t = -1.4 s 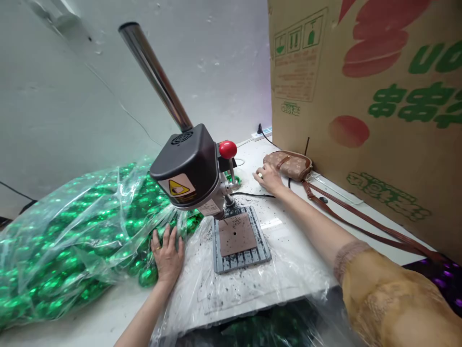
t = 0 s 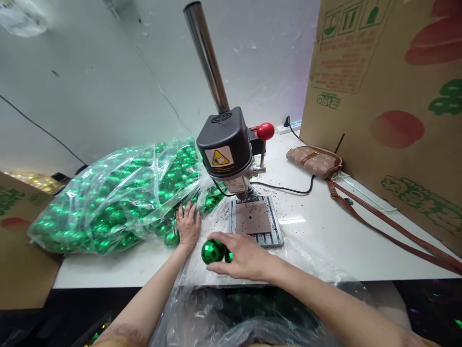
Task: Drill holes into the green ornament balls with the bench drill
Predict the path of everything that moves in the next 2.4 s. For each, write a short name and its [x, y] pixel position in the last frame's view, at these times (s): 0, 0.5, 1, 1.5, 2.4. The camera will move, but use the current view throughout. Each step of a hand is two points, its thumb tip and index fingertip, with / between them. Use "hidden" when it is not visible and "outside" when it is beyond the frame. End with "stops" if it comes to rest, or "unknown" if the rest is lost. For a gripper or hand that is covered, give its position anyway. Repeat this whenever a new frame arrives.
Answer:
shiny green ornament ball: [212, 252] [196, 232] [198, 252] stops
shiny green ornament ball: [228, 254] [220, 242] [215, 233] stops
left hand: [197, 213]/[197, 204] [178, 215]/[182, 213] [184, 215]/[187, 212] [185, 215]/[187, 212] [193, 217]/[197, 211]
right hand: [210, 267]/[209, 237] [194, 238]/[197, 225] [198, 209]/[202, 199] [200, 208]/[204, 199] [202, 211]/[206, 202]

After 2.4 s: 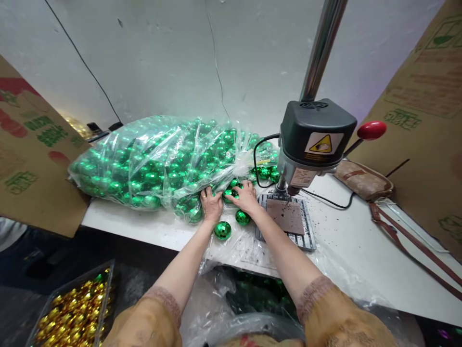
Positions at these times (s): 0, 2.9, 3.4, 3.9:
left hand: [219, 197]/[223, 193] [221, 197]/[225, 195] [220, 209]/[226, 199] [234, 230]/[234, 216]

